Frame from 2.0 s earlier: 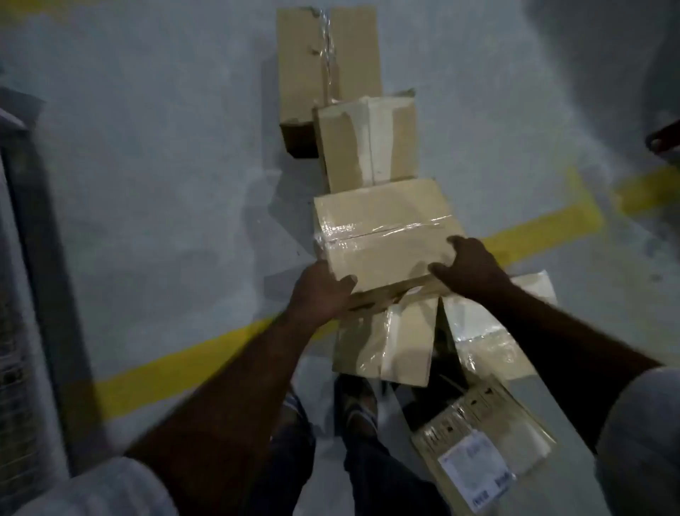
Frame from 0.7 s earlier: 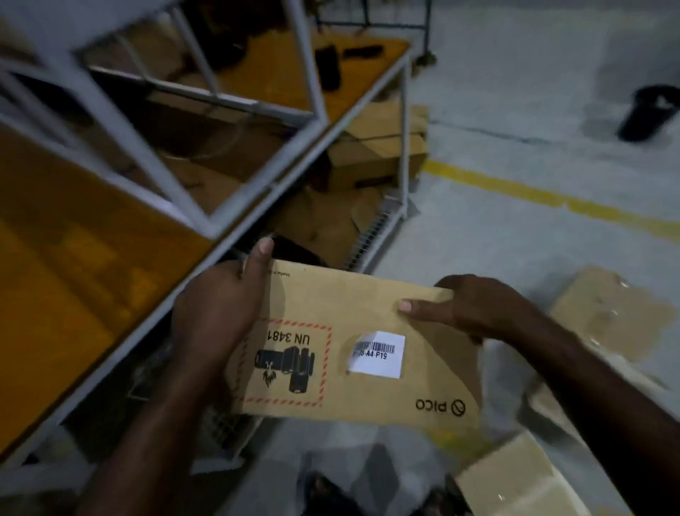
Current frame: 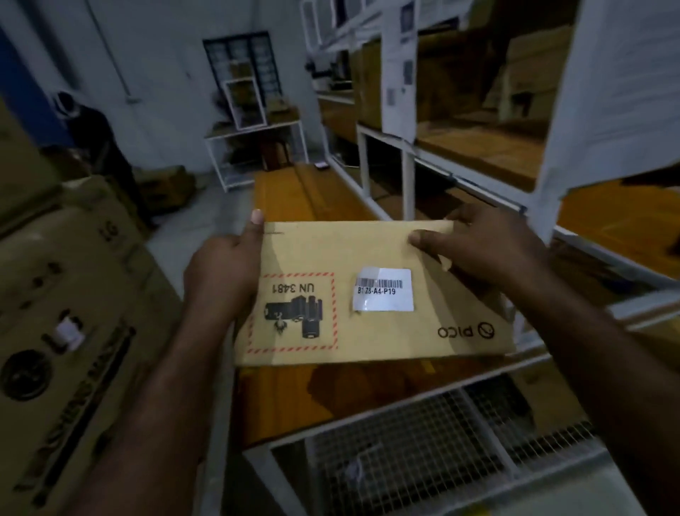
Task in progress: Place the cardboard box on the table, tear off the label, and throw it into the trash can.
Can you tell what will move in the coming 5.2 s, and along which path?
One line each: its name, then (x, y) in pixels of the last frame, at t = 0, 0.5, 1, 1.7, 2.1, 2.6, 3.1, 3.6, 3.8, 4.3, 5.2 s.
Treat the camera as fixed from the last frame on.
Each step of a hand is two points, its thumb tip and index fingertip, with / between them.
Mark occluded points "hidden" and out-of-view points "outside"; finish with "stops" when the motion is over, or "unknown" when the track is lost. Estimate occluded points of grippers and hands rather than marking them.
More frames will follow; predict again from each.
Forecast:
PICO cardboard box with red-bordered battery mark: (372, 293) (353, 260) (358, 252) (349, 249) stops
small white barcode label (B1-Z3-A4-P19): (382, 289) (354, 264) (351, 259) (351, 259) (350, 259) (351, 258) (352, 256) (309, 211) (311, 215) (310, 211) (303, 206)
left hand: (255, 205)/(256, 263) (294, 214)/(269, 206) (349, 243)/(342, 241) (335, 242)/(337, 243) (333, 239)/(334, 242) (344, 243)/(341, 244) (355, 243)/(356, 241) (302, 203)/(297, 211) (305, 206)/(299, 213) (303, 203)/(298, 208) (297, 199)/(292, 205)
right hand: (414, 229)/(446, 220) (378, 222)/(397, 202) (371, 231)/(375, 228) (363, 236)/(354, 230) (355, 237)/(354, 239) (355, 240)/(360, 242) (362, 240)/(368, 246) (344, 269)/(350, 257) (332, 278)/(353, 254) (335, 268)/(362, 254) (323, 247)/(346, 220)

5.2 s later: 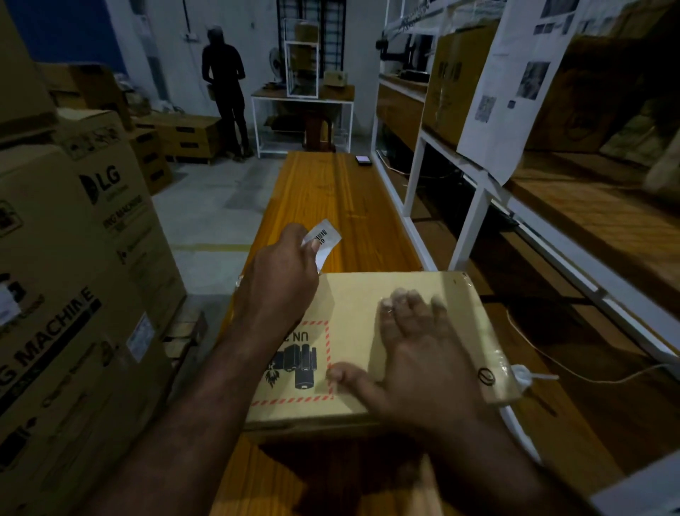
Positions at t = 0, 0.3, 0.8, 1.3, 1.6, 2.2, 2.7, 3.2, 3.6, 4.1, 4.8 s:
PICO cardboard box with red-bordered battery mark: (374, 349) (374, 349) (374, 349) (374, 349) (374, 349) (374, 349) (374, 349) (359, 344) (346, 333) (329, 303) (337, 250)
small white barcode label (B1-Z3-A4-P19): (322, 241) (325, 239) (328, 240) (329, 241) (325, 239) (328, 242) (324, 238) (319, 240) (278, 254) (276, 243) (247, 248)
left hand: (314, 236)/(306, 240) (315, 234)/(308, 238) (320, 235)/(313, 240) (320, 236)/(312, 243) (315, 235)/(309, 240) (319, 235)/(313, 238) (315, 232)/(307, 233) (309, 234)/(305, 236) (272, 248)/(272, 261) (267, 240)/(267, 252) (242, 246)/(240, 249)
right hand: (331, 356)/(380, 287) (353, 350)/(375, 295) (348, 353)/(375, 283) (301, 379)/(346, 296) (311, 438)/(362, 372) (327, 422)/(380, 378) (310, 414)/(362, 354) (309, 398)/(349, 280) (320, 357)/(330, 280) (308, 327)/(317, 275) (286, 240)/(295, 216)

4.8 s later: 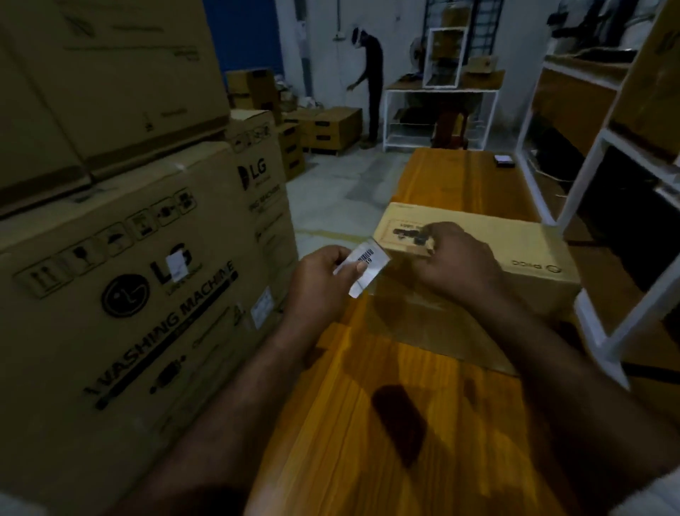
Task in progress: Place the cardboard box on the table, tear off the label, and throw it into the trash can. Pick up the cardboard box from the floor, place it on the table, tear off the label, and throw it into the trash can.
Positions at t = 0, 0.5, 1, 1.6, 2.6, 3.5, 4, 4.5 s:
PICO cardboard box with red-bordered battery mark: (467, 282) (386, 318) stops
small white barcode label (B1-Z3-A4-P19): (365, 265) (195, 438) outside outside outside hidden hidden hidden
left hand: (361, 261)/(358, 263) (204, 427)/(186, 449) outside outside outside unknown
right hand: (407, 260)/(421, 233) (211, 415)/(214, 418) outside outside outside unknown

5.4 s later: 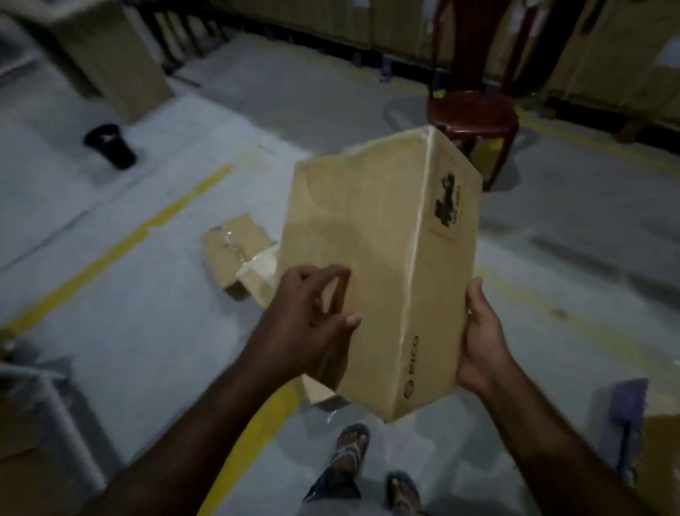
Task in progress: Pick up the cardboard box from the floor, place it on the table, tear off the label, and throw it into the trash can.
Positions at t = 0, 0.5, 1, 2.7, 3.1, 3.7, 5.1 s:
taped cardboard box with handling symbols: (377, 271) (167, 365) outside hidden hidden hidden hidden
left hand: (366, 316)/(345, 261) (44, 459)/outside unknown
right hand: (479, 277)/(427, 280) (262, 302)/(252, 332) outside unknown

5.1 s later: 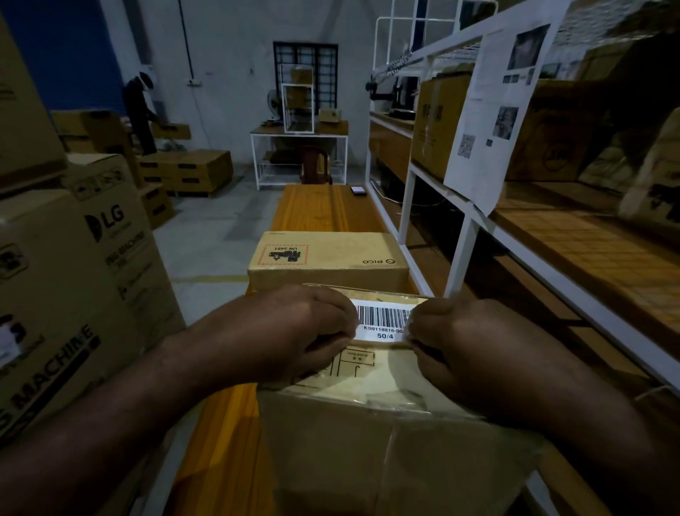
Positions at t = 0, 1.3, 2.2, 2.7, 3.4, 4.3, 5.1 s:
left hand: (355, 343)/(360, 335) (340, 332)/(345, 318) (342, 314)/(352, 288) (347, 280)/(365, 280) (347, 284)/(348, 262) (349, 294)/(343, 282) (371, 304)/(375, 258)
right hand: (396, 345)/(384, 330) (437, 328)/(430, 328) (418, 319)/(418, 333) (383, 333)/(386, 314) (390, 313)/(390, 319) (379, 298)/(368, 264) (388, 295)/(384, 296)

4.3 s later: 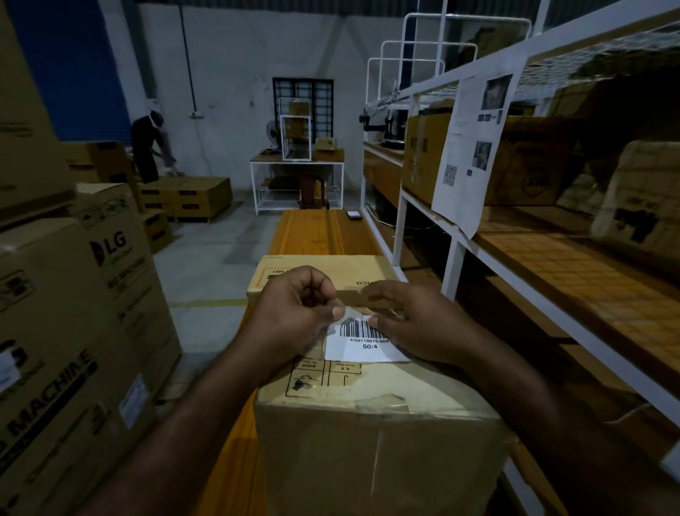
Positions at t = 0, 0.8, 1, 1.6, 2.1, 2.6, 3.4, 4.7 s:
taped cardboard box with handling symbols: (380, 415) (380, 415) (380, 415) (380, 415) (380, 415) (380, 415) (380, 415) (383, 441)
white barcode label (50/4) with clear tape: (365, 336) (369, 333) (372, 329) (371, 335) (367, 318) (344, 263) (363, 271) (364, 270)
left hand: (340, 313)/(335, 301) (361, 321)/(364, 279) (366, 315)/(369, 305) (358, 316)/(358, 310) (347, 293)/(346, 289) (316, 256)/(327, 267) (333, 257)/(336, 271) (336, 259)/(332, 274)
right hand: (369, 316)/(359, 284) (377, 313)/(374, 314) (385, 307)/(377, 301) (413, 287)/(408, 291) (406, 307)/(404, 290) (338, 411)/(343, 340) (319, 406)/(347, 325) (317, 392)/(352, 392)

